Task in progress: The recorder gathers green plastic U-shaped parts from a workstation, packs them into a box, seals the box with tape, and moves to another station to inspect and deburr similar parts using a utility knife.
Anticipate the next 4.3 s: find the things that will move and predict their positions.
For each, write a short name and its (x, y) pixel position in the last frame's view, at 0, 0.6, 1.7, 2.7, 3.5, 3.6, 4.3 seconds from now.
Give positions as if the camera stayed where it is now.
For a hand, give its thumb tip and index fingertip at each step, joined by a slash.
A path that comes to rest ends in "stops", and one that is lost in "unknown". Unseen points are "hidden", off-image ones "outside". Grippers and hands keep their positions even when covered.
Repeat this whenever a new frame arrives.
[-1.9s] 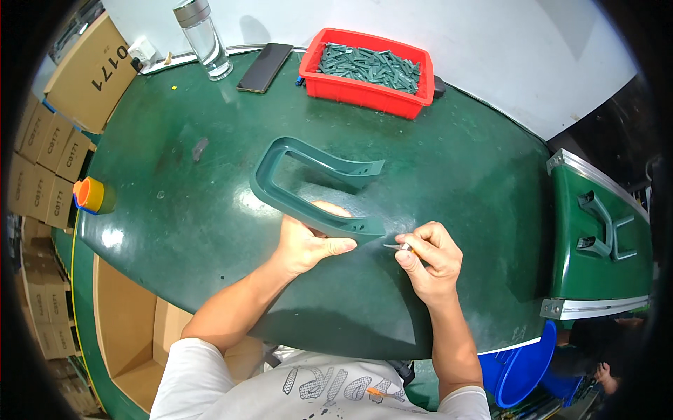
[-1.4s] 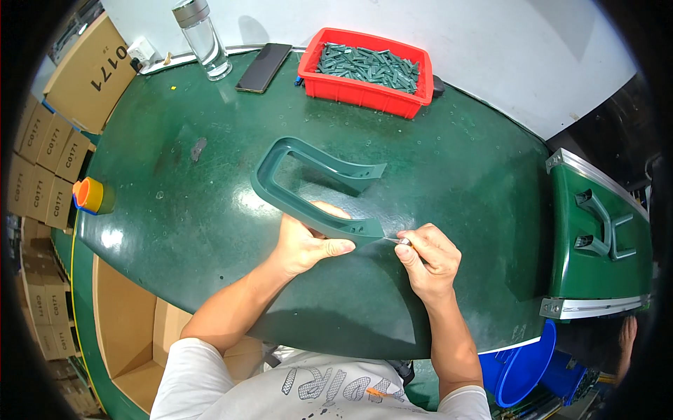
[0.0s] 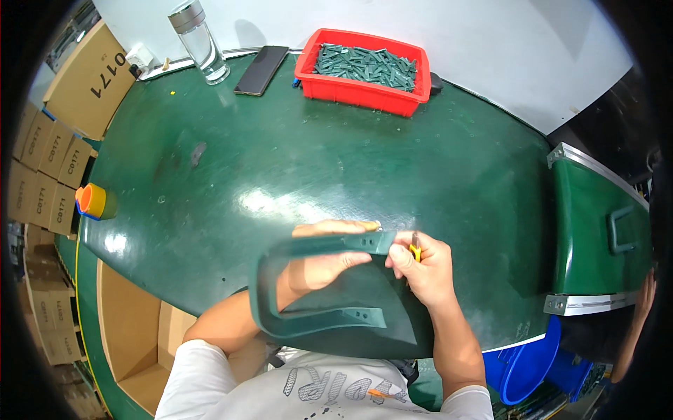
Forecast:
green U-shaped plastic handle: (263, 289) (237, 264) (237, 262) (244, 263) (240, 246) stops
yellow utility knife: (414, 250) (399, 249) (397, 247) hidden (412, 276) stops
left hand: (367, 258)/(363, 228) (351, 246)/(342, 214) (353, 247)/(343, 218) (362, 274)/(361, 243) (354, 261)/(354, 237) (354, 261)/(354, 237) (356, 255)/(356, 233)
right hand: (393, 245)/(390, 245) (389, 248)/(393, 246) (389, 248)/(393, 244) (413, 220)/(416, 219) (400, 247)/(396, 271) stops

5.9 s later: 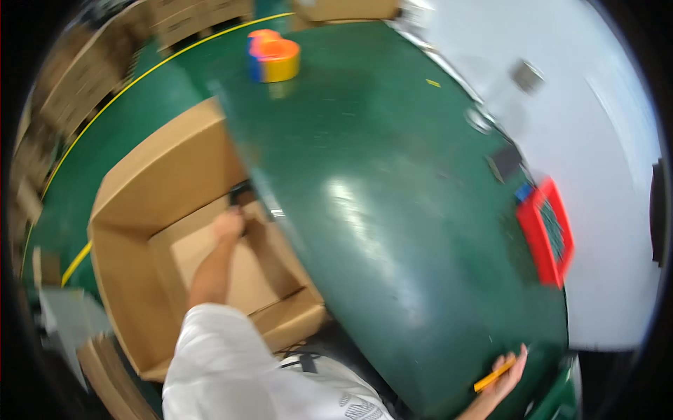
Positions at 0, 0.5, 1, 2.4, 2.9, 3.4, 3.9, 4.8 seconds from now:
green U-shaped plastic handle: (567, 410) (567, 410) (563, 409) (527, 359) (523, 360) (521, 353) (513, 324) (519, 359)
yellow utility knife: (494, 375) (516, 390) outside (501, 343) (492, 345) (482, 346) (548, 376) (494, 336)
left hand: (240, 207)/(233, 217) (213, 157)/(214, 152) unknown
right hand: (524, 360)/(524, 349) (526, 372)/(531, 371) (551, 404)/(555, 403) (503, 332)/(509, 323) (509, 324)/(502, 319) (490, 324)/(483, 330) (570, 348)/(575, 347) (500, 323)/(495, 315)

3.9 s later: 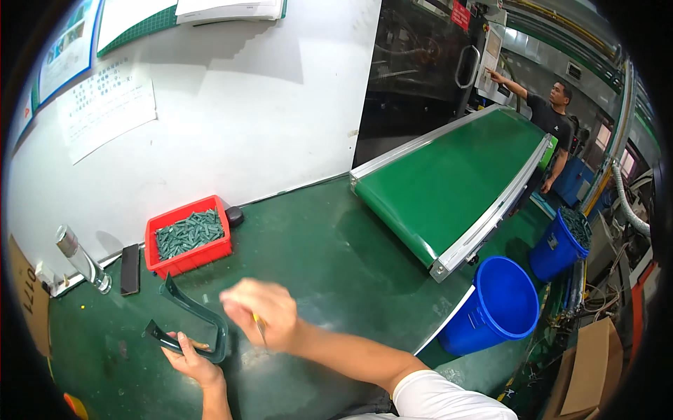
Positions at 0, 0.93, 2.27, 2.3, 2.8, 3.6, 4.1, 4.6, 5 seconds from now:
green U-shaped plastic handle: (222, 339) (252, 344) (151, 320) (150, 320) (155, 316) (162, 314) stops
yellow utility knife: (259, 325) (266, 330) (286, 332) (285, 333) (284, 341) (284, 337) (275, 338) (274, 347) (274, 355)
left hand: (176, 334)/(172, 331) (213, 335)/(199, 317) (242, 351)/(224, 333) (242, 351)/(223, 333) (241, 357)/(226, 336) (250, 362)/(234, 339) (254, 362)/(239, 339) (255, 361)/(239, 340) (248, 357)/(233, 335)
right hand: (224, 298)/(226, 285) (245, 329)/(241, 329) (270, 340)/(271, 331) (270, 341)/(272, 333) (269, 350)/(276, 345) (269, 342)/(276, 338) (270, 339)/(278, 346) (269, 346)/(285, 351) (270, 361)/(283, 363)

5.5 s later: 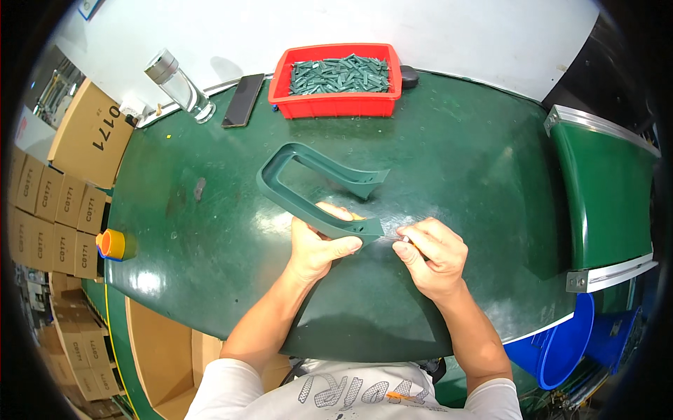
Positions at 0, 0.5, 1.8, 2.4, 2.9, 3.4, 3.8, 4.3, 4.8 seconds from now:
green U-shaped plastic handle: (272, 166) (274, 166) (253, 267) (249, 264) (248, 265) (267, 275) (253, 260) (251, 260) (246, 210)
yellow utility knife: (406, 239) (403, 237) (408, 233) (399, 241) (399, 240) (416, 251) (431, 261) (422, 282) (429, 266)
left hand: (360, 245)/(347, 217) (359, 244)/(347, 217) (362, 242)/(348, 212) (362, 246)/(349, 217) (363, 249)/(350, 220) (378, 271)/(371, 242) (367, 266)/(358, 234) (365, 269)/(357, 238) (339, 233)/(341, 204)
right hand: (392, 245)/(403, 233) (394, 241)/(403, 231) (397, 240)/(402, 227) (391, 245)/(398, 242) (393, 241)/(400, 239) (416, 217)/(419, 219) (429, 221)/(411, 239) (401, 250)/(403, 276) (413, 222)/(409, 247)

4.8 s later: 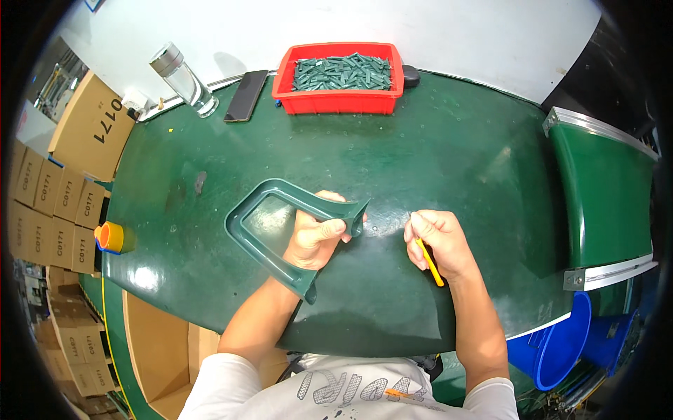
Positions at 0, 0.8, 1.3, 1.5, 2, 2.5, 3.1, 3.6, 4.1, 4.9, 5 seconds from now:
green U-shaped plastic handle: (248, 202) (261, 190) (305, 186) (314, 182) (327, 176) (329, 178) (329, 178) (319, 173) stops
yellow utility knife: (428, 259) (429, 251) (422, 254) (407, 271) (406, 263) (408, 267) (414, 265) (434, 240) stops
left hand: (340, 225)/(342, 197) (311, 215)/(330, 195) (334, 198)/(343, 197) (343, 199)/(347, 204) (344, 214)/(345, 210) (347, 216)/(346, 211) (353, 216)/(350, 208) (331, 200)/(341, 199) (322, 202)/(338, 199) (325, 205)/(336, 203) (325, 206)/(334, 204)
right hand: (413, 216)/(409, 240) (422, 200)/(413, 225) (416, 220)/(404, 222) (386, 244)/(380, 232) (373, 216)/(379, 224) (373, 224)/(382, 230) (382, 230)/(383, 225) (423, 194)/(416, 194) (422, 200)/(416, 199) stops

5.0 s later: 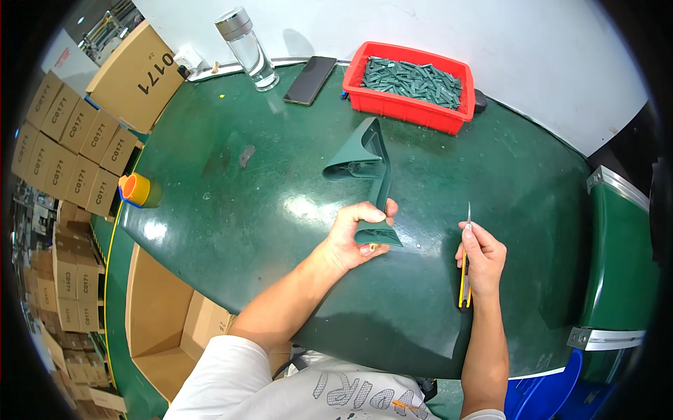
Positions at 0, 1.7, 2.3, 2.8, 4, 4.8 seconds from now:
green U-shaped plastic handle: (382, 176) (366, 141) (366, 142) (370, 141) (142, 306) (231, 299)
yellow utility knife: (466, 271) hidden (465, 271) hidden (484, 219) (486, 232)
left hand: (378, 212)/(386, 212) (357, 190)/(372, 232) (357, 192)/(370, 234) (360, 191)/(372, 235) (167, 317)/(175, 322) (228, 293)/(223, 283)

